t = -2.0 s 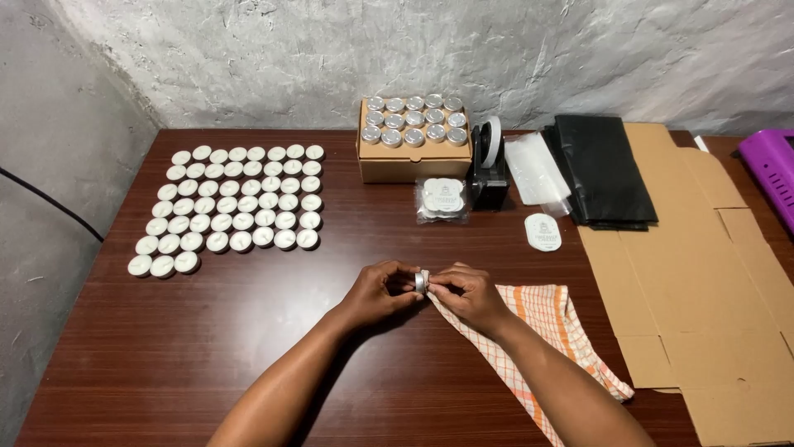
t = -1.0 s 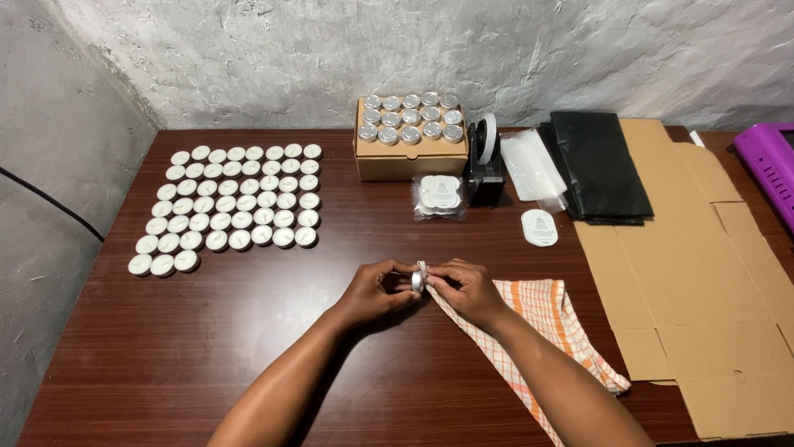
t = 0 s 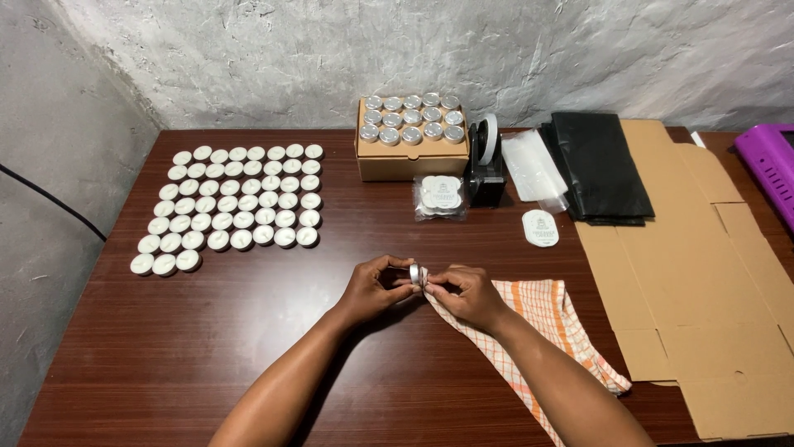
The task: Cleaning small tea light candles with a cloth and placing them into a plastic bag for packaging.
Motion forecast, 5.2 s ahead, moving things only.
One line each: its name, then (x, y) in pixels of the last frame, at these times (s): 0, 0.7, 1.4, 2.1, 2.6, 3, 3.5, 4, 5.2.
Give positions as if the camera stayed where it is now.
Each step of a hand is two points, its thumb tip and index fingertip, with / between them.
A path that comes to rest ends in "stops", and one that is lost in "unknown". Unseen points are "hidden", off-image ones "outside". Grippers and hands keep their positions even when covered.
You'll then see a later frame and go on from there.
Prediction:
white tea light candle: (416, 274) (419, 284) (419, 282) (418, 274) (419, 285) (422, 289) (422, 283) (417, 274) (425, 288)
left hand: (415, 290)/(413, 264) (417, 298)/(420, 268) (422, 295)/(417, 273) (417, 284)/(415, 262) (417, 296)/(422, 268) (417, 298)/(424, 279) (421, 296)/(417, 278) (419, 285)/(412, 268) (424, 299)/(426, 277)

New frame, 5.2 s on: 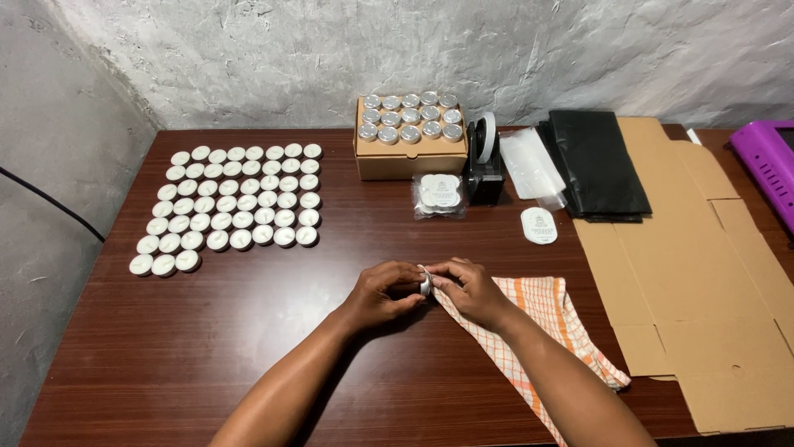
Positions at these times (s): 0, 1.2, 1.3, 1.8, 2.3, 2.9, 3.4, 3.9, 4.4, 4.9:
white tea light candle: (426, 286) (421, 276) (424, 280) (426, 284) (426, 281) (424, 279) (417, 271) (403, 251) (412, 235) (414, 236)
left hand: (424, 296)/(426, 275) (424, 287)/(420, 271) (423, 291)/(421, 270) (424, 294)/(422, 274) (424, 293)/(421, 275) (423, 291)/(419, 277) (419, 282)/(416, 265) (406, 261)/(397, 239) (415, 246)/(408, 217) (407, 258)/(399, 232)
right hand: (432, 280)/(424, 272) (427, 287)/(422, 282) (431, 282)/(425, 277) (432, 281)/(430, 276) (429, 285)/(429, 280) (430, 288)/(431, 284) (437, 284)/(436, 279) (444, 283)/(443, 279) stops

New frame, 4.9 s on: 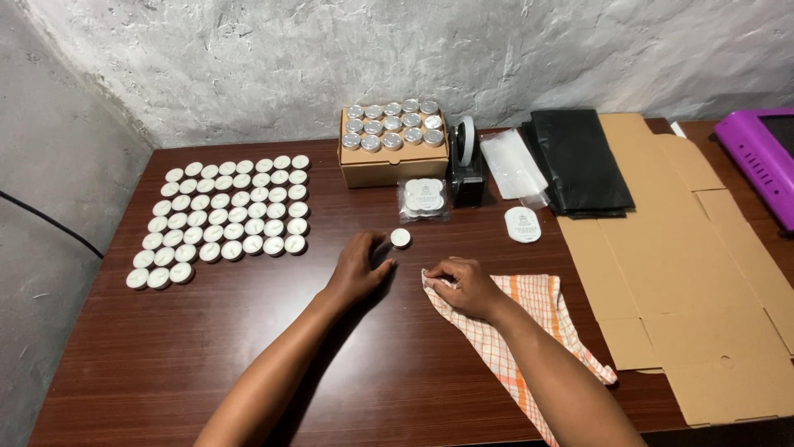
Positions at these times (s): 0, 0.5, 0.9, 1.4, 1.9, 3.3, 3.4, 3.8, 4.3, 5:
orange and white checked cloth: (532, 314) (525, 312) (514, 303) (515, 299) (515, 301) (526, 317) (527, 317) (526, 317) (523, 313) (521, 313)
white tea light candle: (181, 272) (181, 272) (181, 272) (181, 272) (183, 272) (340, 264) (353, 269) (399, 280) stops
left hand: (393, 262)/(385, 236) (330, 282)/(329, 266) (260, 258)/(249, 250) (198, 270)/(169, 264) (197, 274)/(180, 279) (348, 277)/(342, 255) (360, 280)/(354, 259) (399, 292)/(396, 268) stops
right hand: (427, 284)/(427, 279) (425, 287)/(424, 282) (430, 286)/(427, 280) (435, 284)/(433, 279) (433, 285)/(430, 279) (423, 282)/(420, 278) (423, 280)/(419, 275) (419, 280)/(414, 269) (412, 288)/(407, 281) (412, 295)/(409, 292)

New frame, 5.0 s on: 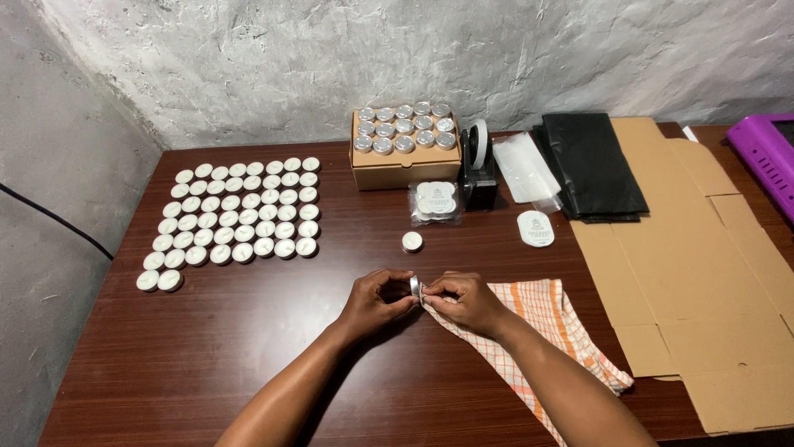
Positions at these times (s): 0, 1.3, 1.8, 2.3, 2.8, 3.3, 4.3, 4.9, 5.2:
left hand: (416, 299)/(412, 274) (416, 303)/(414, 279) (415, 308)/(419, 281) (418, 311)/(421, 288) (420, 305)/(414, 285) (417, 295)/(412, 274) (421, 311)/(419, 297) (418, 300)/(407, 287) (418, 298)/(409, 280)

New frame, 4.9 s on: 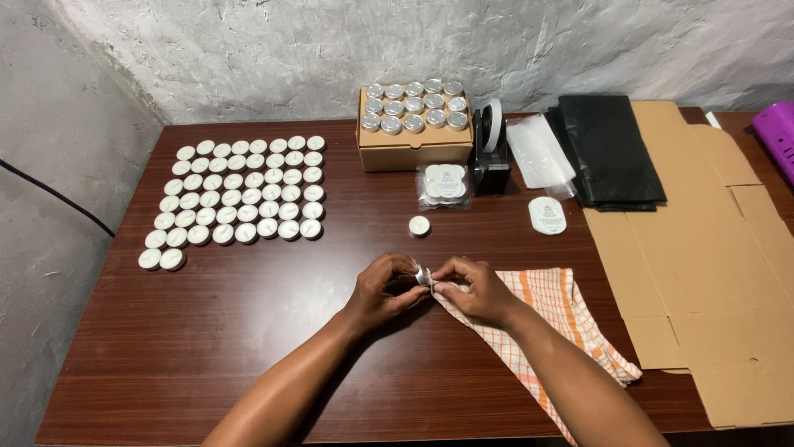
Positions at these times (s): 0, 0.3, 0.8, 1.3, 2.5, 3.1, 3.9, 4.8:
white tea light candle: (422, 276) (422, 274) (429, 283) (429, 286) (425, 278) (431, 291) (426, 280) (395, 231)
left hand: (425, 287)/(414, 273) (425, 285)/(416, 266) (427, 294)/(426, 273) (428, 299)/(427, 283) (426, 291)/(424, 269) (426, 300)/(434, 287) (427, 291)/(424, 275) (397, 245)/(388, 218)
right hand: (437, 292)/(434, 283) (432, 289)/(430, 285) (437, 274)/(431, 272) (438, 278)/(431, 274) (437, 278)/(429, 276) (437, 274)/(428, 273) (435, 287)/(432, 283) (445, 271)/(442, 266)

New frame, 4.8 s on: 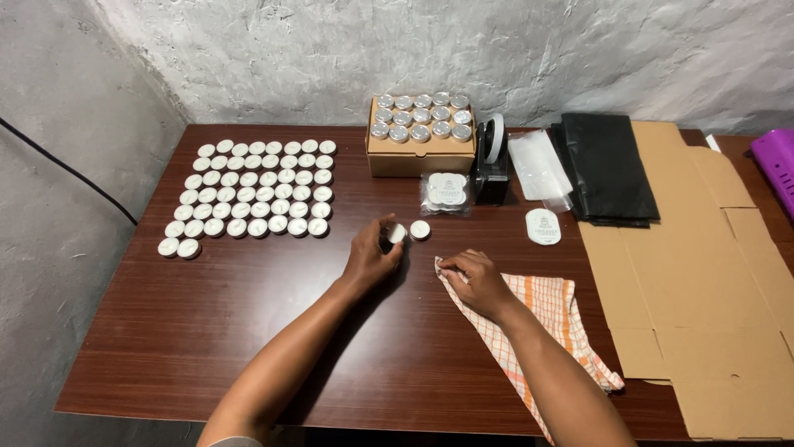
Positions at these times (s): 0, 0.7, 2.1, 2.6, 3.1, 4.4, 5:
white tea light candle: (189, 248) (189, 248) (189, 248) (189, 248) (188, 249) (358, 244) (407, 267)
left hand: (399, 245)/(391, 220) (387, 254)/(381, 224) (353, 253)/(350, 241) (208, 250)/(173, 243) (202, 244)/(159, 245) (365, 256)/(357, 230) (404, 279)/(404, 254)

